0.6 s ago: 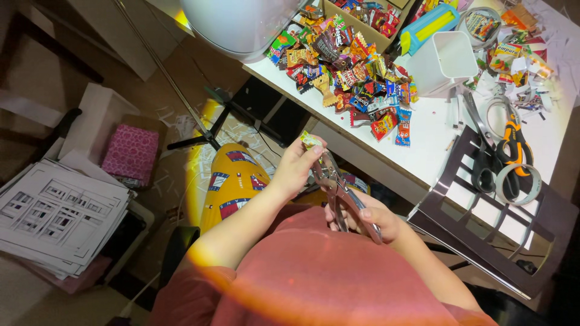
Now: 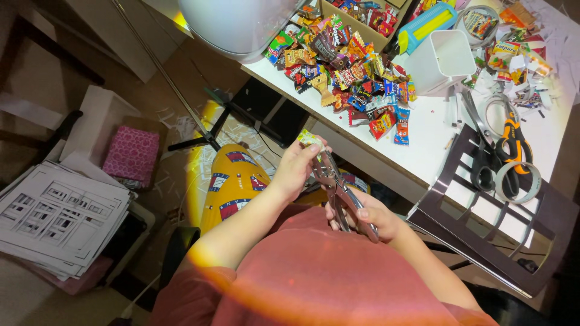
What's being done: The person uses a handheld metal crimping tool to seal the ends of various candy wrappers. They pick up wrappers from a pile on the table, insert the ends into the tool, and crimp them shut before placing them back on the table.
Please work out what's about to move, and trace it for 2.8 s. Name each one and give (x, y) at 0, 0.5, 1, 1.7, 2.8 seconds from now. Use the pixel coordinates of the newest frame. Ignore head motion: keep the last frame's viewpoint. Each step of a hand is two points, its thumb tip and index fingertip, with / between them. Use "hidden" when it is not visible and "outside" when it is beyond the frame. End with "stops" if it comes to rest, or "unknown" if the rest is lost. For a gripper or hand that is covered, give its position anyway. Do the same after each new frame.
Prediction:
metal crimping pliers: (338, 187) (341, 184) (346, 179) (364, 170) (359, 172)
yellow-green candy wrapper: (309, 139) (320, 133) (337, 123) (376, 120) (362, 117)
left hand: (317, 145)/(324, 141) (336, 165)/(337, 153) (358, 179)/(345, 153) (379, 187)/(363, 143) (345, 133)/(354, 119)
right hand: (358, 213)/(329, 203) (352, 213)/(330, 194) (346, 212)/(338, 179) (348, 205)/(345, 190) (348, 211)/(339, 182)

